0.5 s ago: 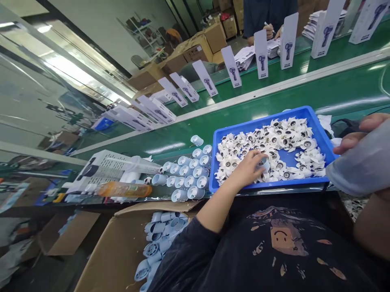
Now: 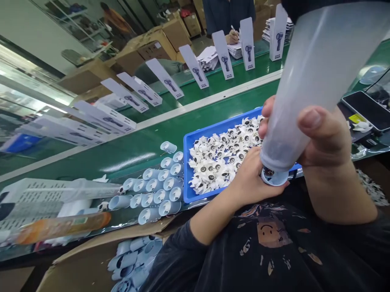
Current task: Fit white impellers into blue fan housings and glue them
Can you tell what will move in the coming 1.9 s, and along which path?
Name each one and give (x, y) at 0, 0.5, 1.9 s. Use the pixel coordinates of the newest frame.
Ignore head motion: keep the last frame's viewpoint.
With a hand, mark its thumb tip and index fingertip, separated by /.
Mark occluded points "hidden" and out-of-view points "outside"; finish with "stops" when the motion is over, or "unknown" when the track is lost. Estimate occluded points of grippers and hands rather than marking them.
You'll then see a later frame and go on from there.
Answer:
light blue fan housing: (274, 176) (272, 180) (211, 163)
white impeller: (269, 173) (267, 176) (212, 165)
translucent cylindrical glue dispenser: (311, 83) (306, 94) (310, 129)
left hand: (288, 180)/(281, 165) (284, 183)/(277, 173) (222, 164)/(214, 154)
right hand: (283, 117)/(286, 75) (271, 128)/(273, 107) (246, 154)/(241, 149)

